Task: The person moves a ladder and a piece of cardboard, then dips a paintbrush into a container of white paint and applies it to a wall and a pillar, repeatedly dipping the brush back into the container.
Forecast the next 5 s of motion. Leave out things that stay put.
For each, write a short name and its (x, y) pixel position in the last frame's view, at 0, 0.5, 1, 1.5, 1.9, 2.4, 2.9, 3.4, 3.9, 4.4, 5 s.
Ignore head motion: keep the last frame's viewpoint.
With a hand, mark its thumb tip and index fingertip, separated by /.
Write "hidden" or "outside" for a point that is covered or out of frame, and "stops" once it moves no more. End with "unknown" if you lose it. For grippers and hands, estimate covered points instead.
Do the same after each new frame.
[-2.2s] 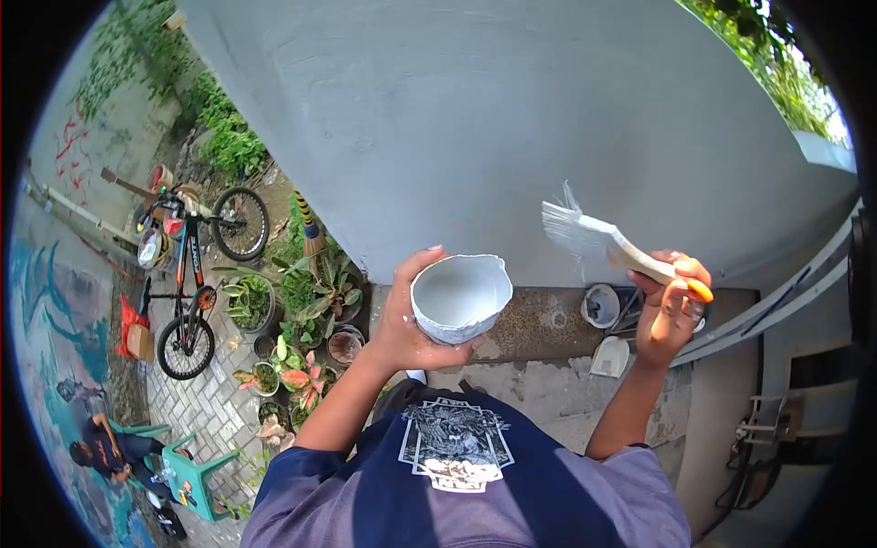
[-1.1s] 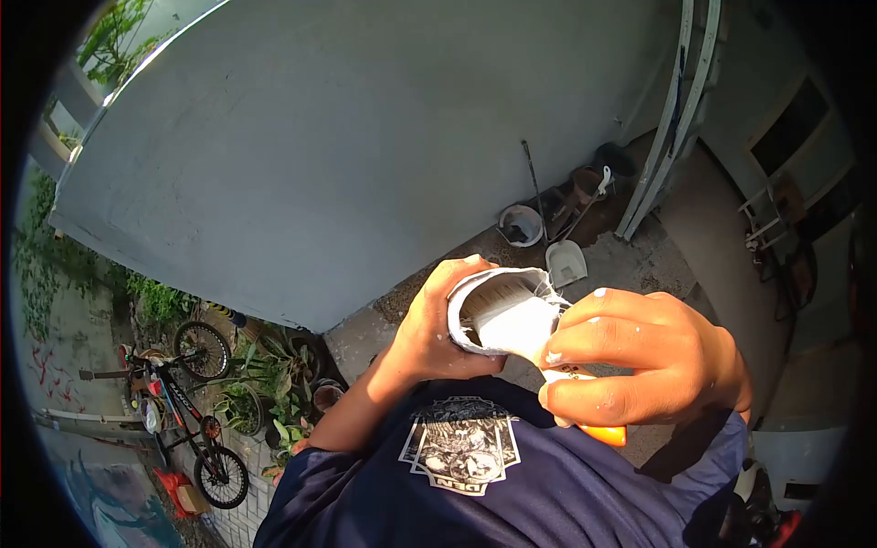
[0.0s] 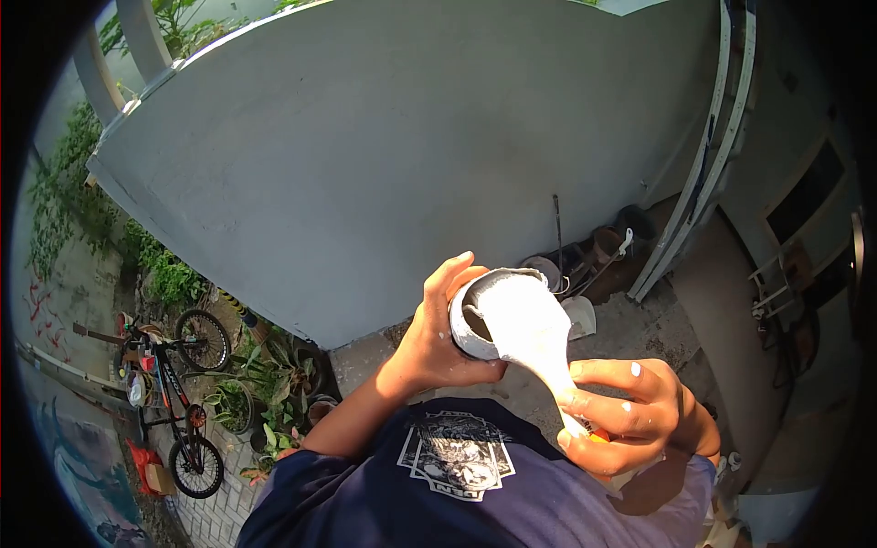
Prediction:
small white paint container: (486, 315) (455, 302) (289, 303) (140, 363) (133, 363) (137, 340) stops
paintbrush with orange-tipped handle: (540, 345) (531, 334) (365, 225) (229, 281) (210, 298) (122, 209) (103, 183) (119, 183) (158, 228) (103, 172) (211, 255)
left hand: (501, 359)/(467, 253) (489, 340)/(432, 242) (320, 322)/(247, 286) (159, 360)/(121, 368) (146, 362)/(116, 369) (151, 341)/(121, 342) unknown
right hand: (567, 409)/(569, 433) (564, 404)/(571, 430) (421, 238)/(432, 214) (244, 260)/(246, 256) (223, 305)/(226, 306) (136, 228)/(126, 205) (114, 222)/(110, 180) (127, 218)/(126, 183) (162, 238)/(165, 221) (114, 195)/(110, 169) (216, 269)/(219, 256)

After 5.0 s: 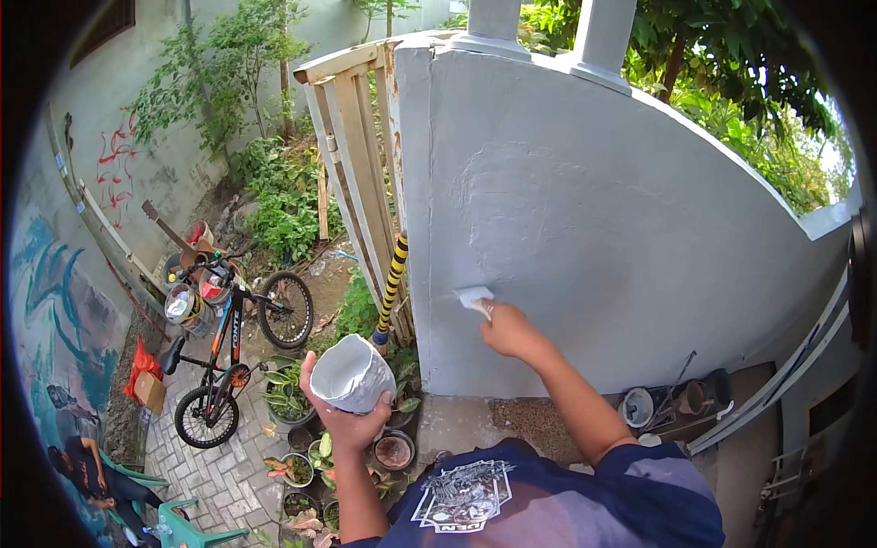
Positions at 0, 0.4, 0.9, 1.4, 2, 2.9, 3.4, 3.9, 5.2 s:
small white paint container: (352, 374) (358, 374) (354, 380) (357, 374) (374, 367) (368, 378) (374, 370) (380, 383) (395, 372)
paintbrush with orange-tipped handle: (478, 301) (534, 124) (491, 305) (558, 105) (513, 250) (477, 341) (510, 194) (459, 351) (600, 162)
left hand: (389, 395)/(310, 353) (394, 395)/(313, 353) (390, 400)/(308, 358) (396, 395)/(312, 352) (410, 389)/(332, 342) (404, 395)/(325, 348) (414, 396)/(329, 343) (417, 405)/(336, 354) (430, 399)/(353, 344)
right hand: (486, 326)/(483, 307) (547, 197)/(545, 141) (501, 326)/(497, 304) (576, 167)/(568, 118) (528, 287)/(519, 257) (479, 357)/(478, 340) (508, 254)/(515, 207) (461, 363)/(459, 344) (585, 216)/(601, 182)

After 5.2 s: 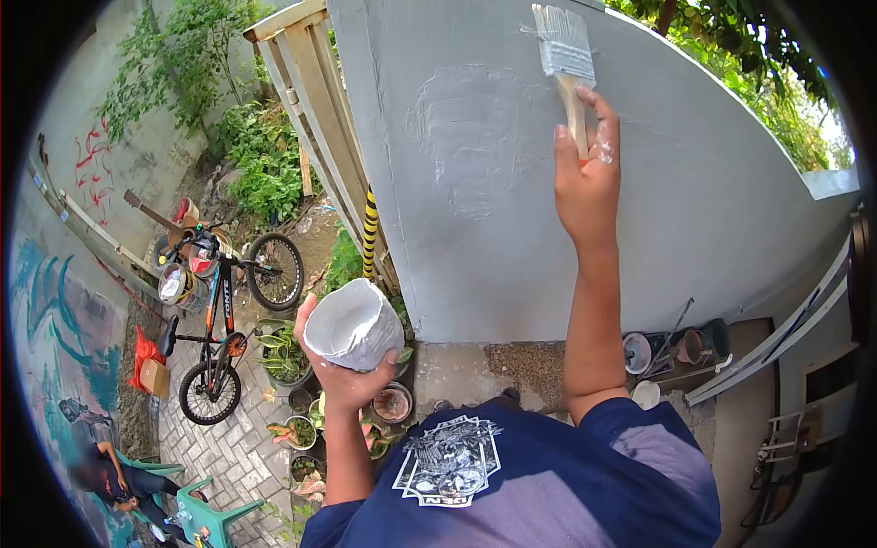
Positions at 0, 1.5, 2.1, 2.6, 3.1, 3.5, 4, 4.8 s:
small white paint container: (354, 325) (364, 312) (358, 311) (381, 301) (366, 316) stops
paintbrush with orange-tipped handle: (569, 77) (475, 267) (493, 209) (539, 63) (470, 262) (478, 207) (522, 149) (463, 208)
left hand: (393, 352)/(308, 298) (403, 338)/(319, 286) (398, 336)/(313, 283) (418, 330)/(338, 269) (406, 342)/(323, 288) (406, 341)/(323, 287) (398, 335)/(315, 281) (401, 338)/(318, 280)
right hand: (555, 138)/(572, 99) (477, 293)/(485, 271) (509, 201)/(512, 201) (540, 118)/(553, 73) (477, 282)/(482, 256) (485, 246)/(492, 217) (507, 207)/(515, 178) (467, 236)/(468, 213)

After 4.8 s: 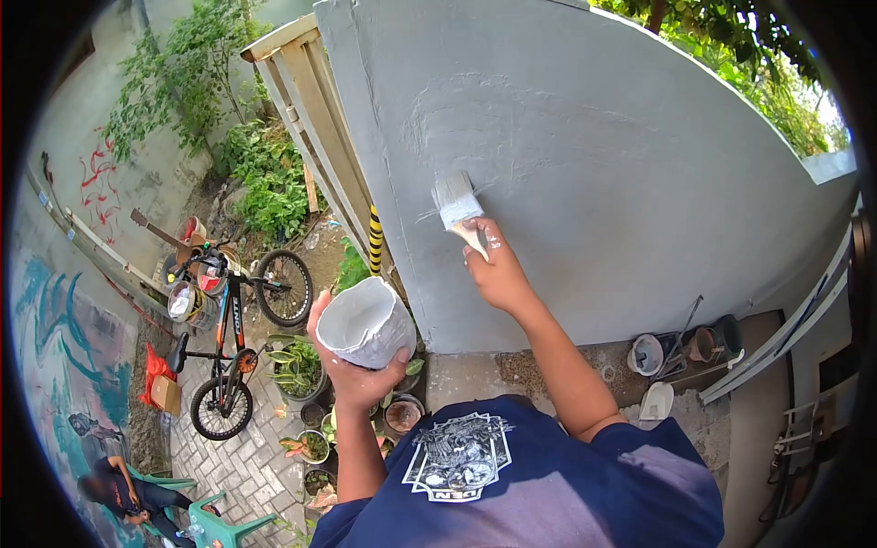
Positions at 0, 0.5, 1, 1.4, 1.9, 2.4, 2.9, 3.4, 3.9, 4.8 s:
small white paint container: (366, 323) (376, 337) (350, 348) (361, 339) (369, 322) (364, 321) (357, 328) (357, 329) (372, 325) (362, 339)
paintbrush with orange-tipped handle: (463, 218) (480, 146) (489, 203) (498, 238) (532, 161) (520, 223) (515, 255) (505, 246) (524, 209) (514, 282)
left hand: (405, 348)/(322, 293) (418, 363)/(331, 307) (393, 372)/(306, 324) (400, 363)/(318, 313) (409, 350)/(327, 295) (402, 349)/(324, 294) (398, 354)/(316, 300) (397, 354)/(313, 301) (409, 352)/(328, 296) (402, 362)/(321, 309)
right hand: (469, 245)/(469, 222) (482, 184)/(483, 164) (497, 226)/(493, 215) (504, 259)/(502, 250) (536, 208)/(532, 192) (523, 259)/(520, 242) (519, 274)/(519, 259) (514, 267)/(512, 258) (531, 240)/(531, 225) (528, 298)/(521, 288)

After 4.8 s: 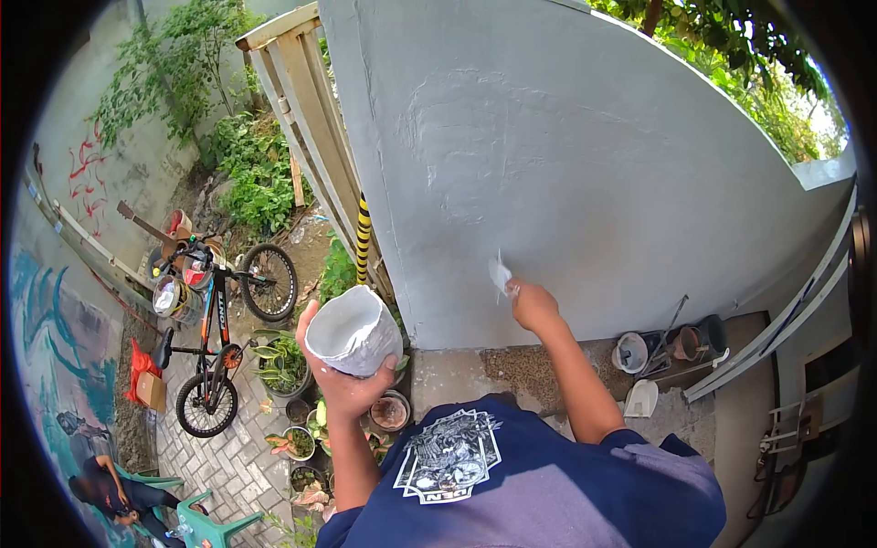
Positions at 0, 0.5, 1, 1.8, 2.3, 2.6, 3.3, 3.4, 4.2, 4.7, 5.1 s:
small white paint container: (354, 333) (358, 324) (363, 330) (370, 338) (370, 338) (368, 334) (373, 344) (370, 350) (385, 339) stops
paintbrush with orange-tipped handle: (503, 278) (514, 134) (517, 198) (497, 297) (572, 105) (495, 180) (488, 292) (493, 296) (548, 132) (499, 192) (484, 310)
right hand: (517, 294)/(510, 283) (523, 181)/(534, 148) (536, 211)/(532, 191) (514, 294)/(510, 279) (546, 153)/(564, 122) (496, 215)/(507, 188) (502, 302)/(505, 303) (510, 298)/(514, 303) (561, 172)/(562, 150) (499, 229)/(510, 201) (488, 319)/(491, 310)

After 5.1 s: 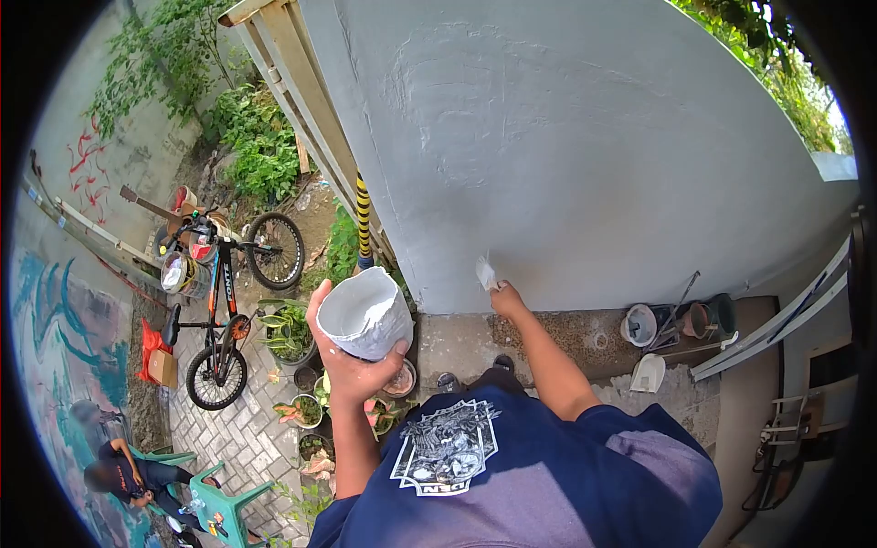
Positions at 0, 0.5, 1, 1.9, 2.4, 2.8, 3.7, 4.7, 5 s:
small white paint container: (364, 315) (396, 301) (429, 306) (427, 285) (406, 294) (404, 302) (403, 288) (381, 297) hidden
paintbrush with orange-tipped handle: (488, 277) (532, 239) (488, 301) (450, 278) (449, 279) (470, 275) (597, 132) outside outside
left hand: (405, 342)/(325, 281) (427, 334)/(357, 263) (453, 335)/(391, 262) (455, 317)/(382, 253) (441, 313)/(356, 251) (442, 317)/(359, 256) (436, 313)/(361, 260) (417, 318)/(338, 273) unknown
right hand: (492, 287)/(496, 277) (578, 265)/(567, 251) (557, 305)/(544, 288) (511, 311)/(494, 285) (512, 305)/(491, 278) (531, 299)/(519, 276) (653, 181)/(657, 167) (506, 44)/(483, 17) (498, 14)/outside

